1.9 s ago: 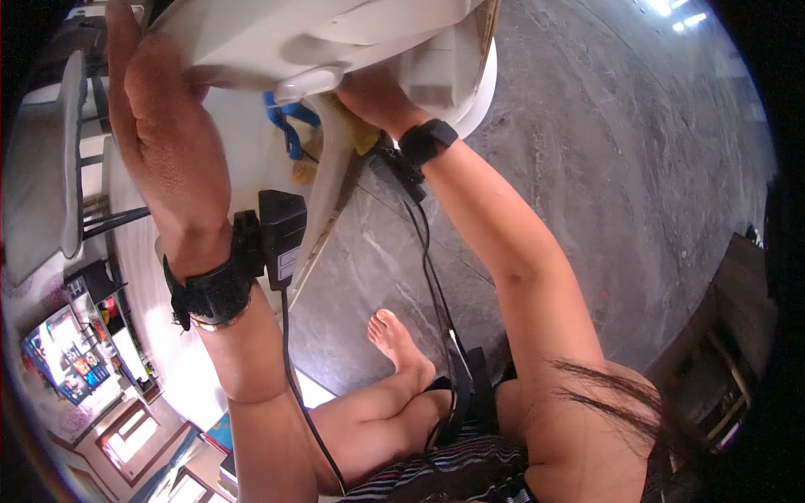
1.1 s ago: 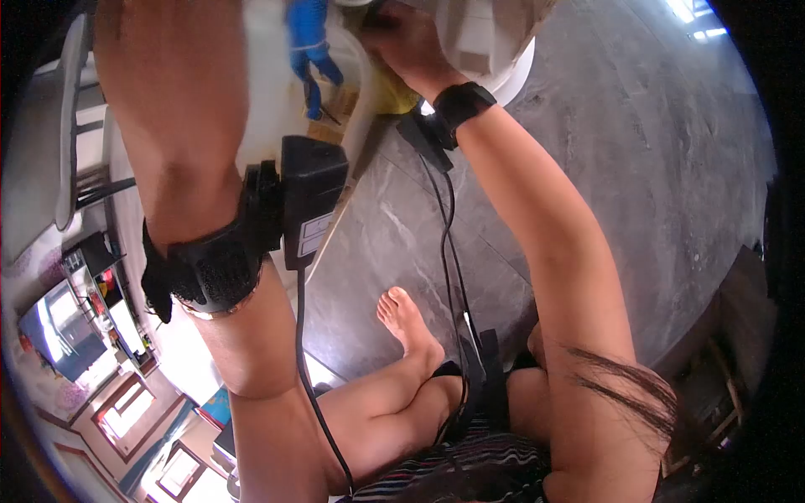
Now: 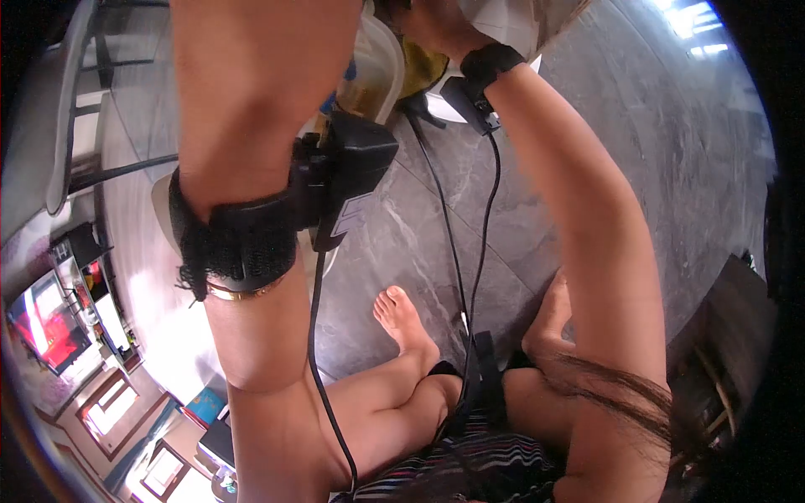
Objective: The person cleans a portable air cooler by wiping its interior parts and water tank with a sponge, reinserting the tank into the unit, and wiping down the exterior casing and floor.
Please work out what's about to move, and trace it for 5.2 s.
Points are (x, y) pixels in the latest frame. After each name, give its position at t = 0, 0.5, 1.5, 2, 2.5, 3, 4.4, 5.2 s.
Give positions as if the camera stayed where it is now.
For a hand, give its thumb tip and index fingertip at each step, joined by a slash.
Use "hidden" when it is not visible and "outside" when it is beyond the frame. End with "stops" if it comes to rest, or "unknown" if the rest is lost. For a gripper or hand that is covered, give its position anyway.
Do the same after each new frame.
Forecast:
yellow and dark gray cleaning cloth: (421, 65) (413, 44) (416, 35) (425, 38) (427, 52) hidden hidden hidden
right hand: outside outside (386, 2)/outside outside outside outside (448, 67)/(431, 50) (442, 37)/(426, 17)

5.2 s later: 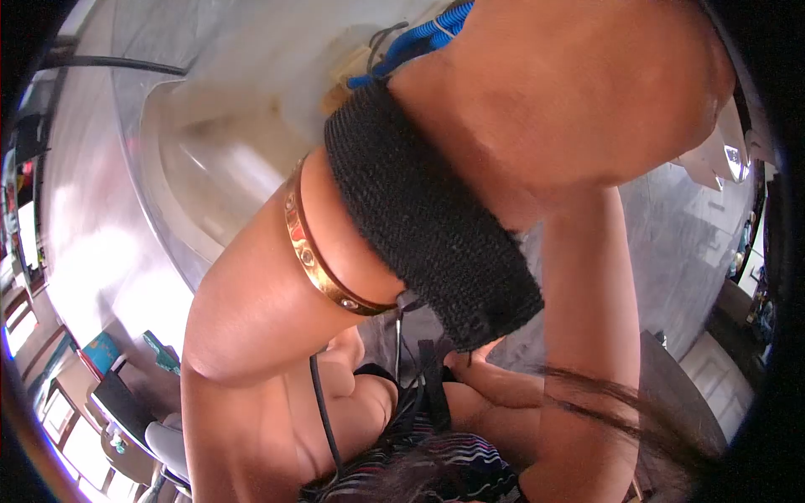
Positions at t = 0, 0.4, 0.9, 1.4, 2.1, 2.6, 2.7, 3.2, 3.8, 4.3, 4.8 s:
yellow and dark gray cleaning cloth: hidden hidden hidden hidden (510, 171) (553, 191) (554, 155) (633, 100) (597, 85) (596, 86) (609, 59)
right hand: (496, 71)/(494, 48) (494, 75)/(491, 52) (499, 82)/(496, 58) (505, 99)/(502, 74) (545, 167)/(537, 140) (585, 244)/(588, 206) (664, 200)/(699, 166) (676, 137)/(669, 132) (655, 129)/(662, 121) (662, 134)/(670, 149) (661, 133)/(667, 151)

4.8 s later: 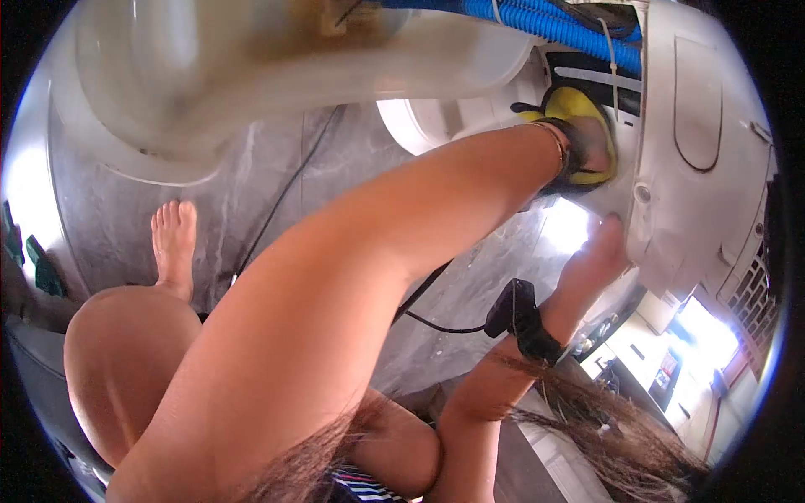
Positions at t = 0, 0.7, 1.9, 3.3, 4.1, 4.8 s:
yellow and dark gray cleaning cloth: (577, 132) (563, 128) (542, 129) (534, 125) (504, 121) (480, 111)
left hand: (602, 152)/(592, 141) (573, 135)/(569, 124) (550, 135)/(545, 132) (552, 117)/(546, 115) (513, 119)/(504, 115) (499, 132)/(491, 123)
right hand: (601, 215)/(598, 233) (598, 212)/(599, 227) (603, 214)/(597, 229) (608, 221)/(596, 226) (609, 207)/(602, 218) (611, 205)/(609, 195)

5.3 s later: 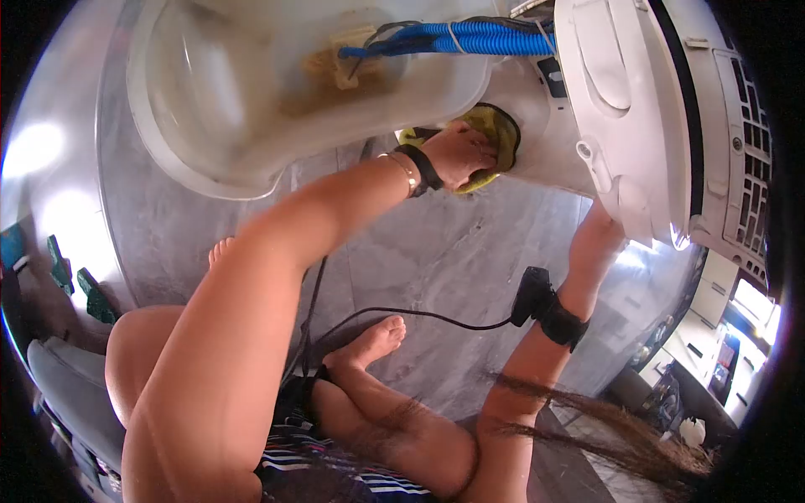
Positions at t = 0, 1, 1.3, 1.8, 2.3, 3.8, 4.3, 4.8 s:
yellow and dark gray cleaning cloth: (482, 146) (444, 138) (453, 144) (474, 173) (440, 150) hidden hidden (467, 160)
left hand: (476, 167)/(491, 159) (445, 107)/(443, 106) (448, 121)/(465, 92) (484, 193)/(500, 166) (434, 166)/(463, 142) (492, 91)/(492, 78) (507, 116)/(508, 106) (484, 173)/(496, 167)
right hand: (595, 189)/(599, 178) (615, 180)/(677, 207) (616, 186)/(688, 234) (630, 184)/(695, 230) (618, 207)/(690, 228) (628, 212)/(694, 228) (615, 201)/(688, 223) (624, 188)/(700, 240)

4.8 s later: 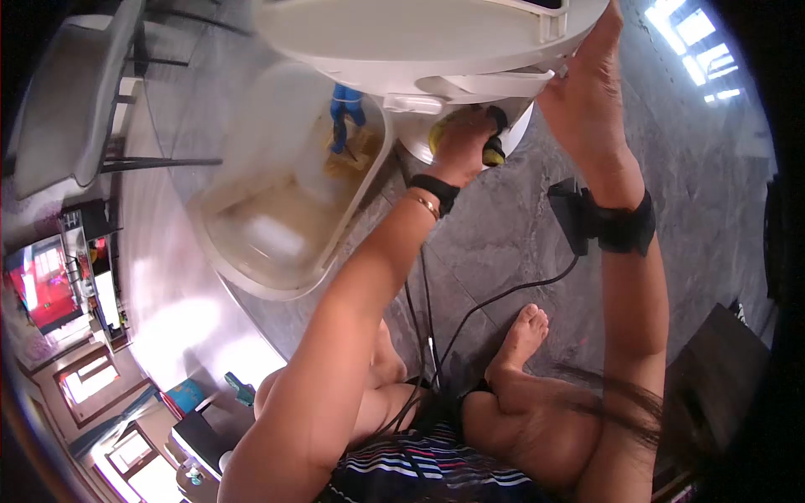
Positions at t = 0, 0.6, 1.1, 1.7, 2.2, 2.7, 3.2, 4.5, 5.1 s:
yellow and dark gray cleaning cloth: (469, 137) (451, 142) (464, 146) (495, 131) (485, 137) (475, 143) (434, 170) (436, 166) (448, 179)
left hand: (490, 136)/(497, 121) (457, 148)/(456, 129) (484, 150)/(477, 133) (505, 89)/(497, 69) (499, 83)/(491, 63) (509, 155)/(496, 136) (441, 143)/(440, 134) (435, 135)/(426, 126) (477, 161)/(466, 147)
right hand: (527, 38)/outside (542, 28)/outside (529, 51)/outside (542, 68)/outside (539, 81)/(576, 27) (526, 70)/outside (536, 56)/outside (543, 67)/(600, 5) (536, 65)/(593, 3)

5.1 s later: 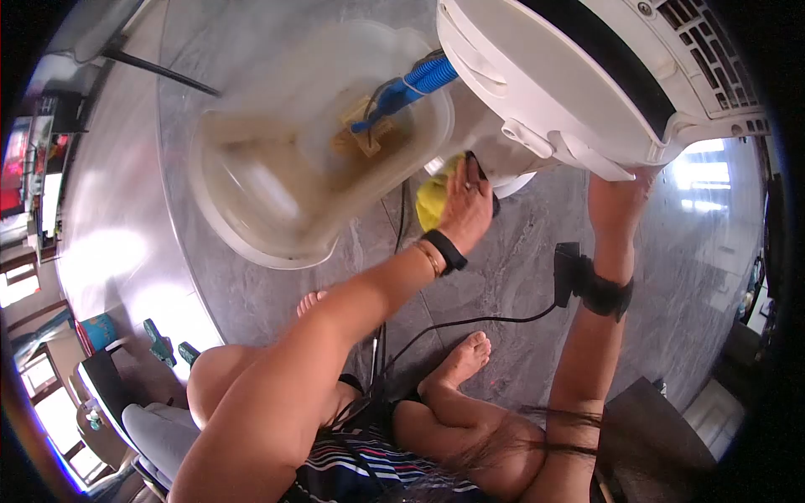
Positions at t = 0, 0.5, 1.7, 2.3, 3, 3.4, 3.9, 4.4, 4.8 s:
yellow and dark gray cleaning cloth: (449, 195) (458, 189) (430, 182) (479, 200) (465, 204) (474, 211) (473, 211) (424, 201) (410, 191)
left hand: (482, 189)/(476, 173) (487, 205)/(484, 189) (451, 187)/(448, 172) (516, 203)/(511, 191) (500, 217)/(501, 206) (516, 217)/(516, 204) (511, 218)/(518, 195) (453, 204)/(468, 190) (428, 163)/(426, 148)
right hand: (589, 138)/(657, 119) (590, 140)/(659, 121) (595, 139)/(660, 114) (593, 141)/(654, 118) (595, 136)/(652, 119) (592, 146)/(627, 122) (601, 151)/(613, 133) (604, 147)/(611, 131) (607, 147)/(620, 128)

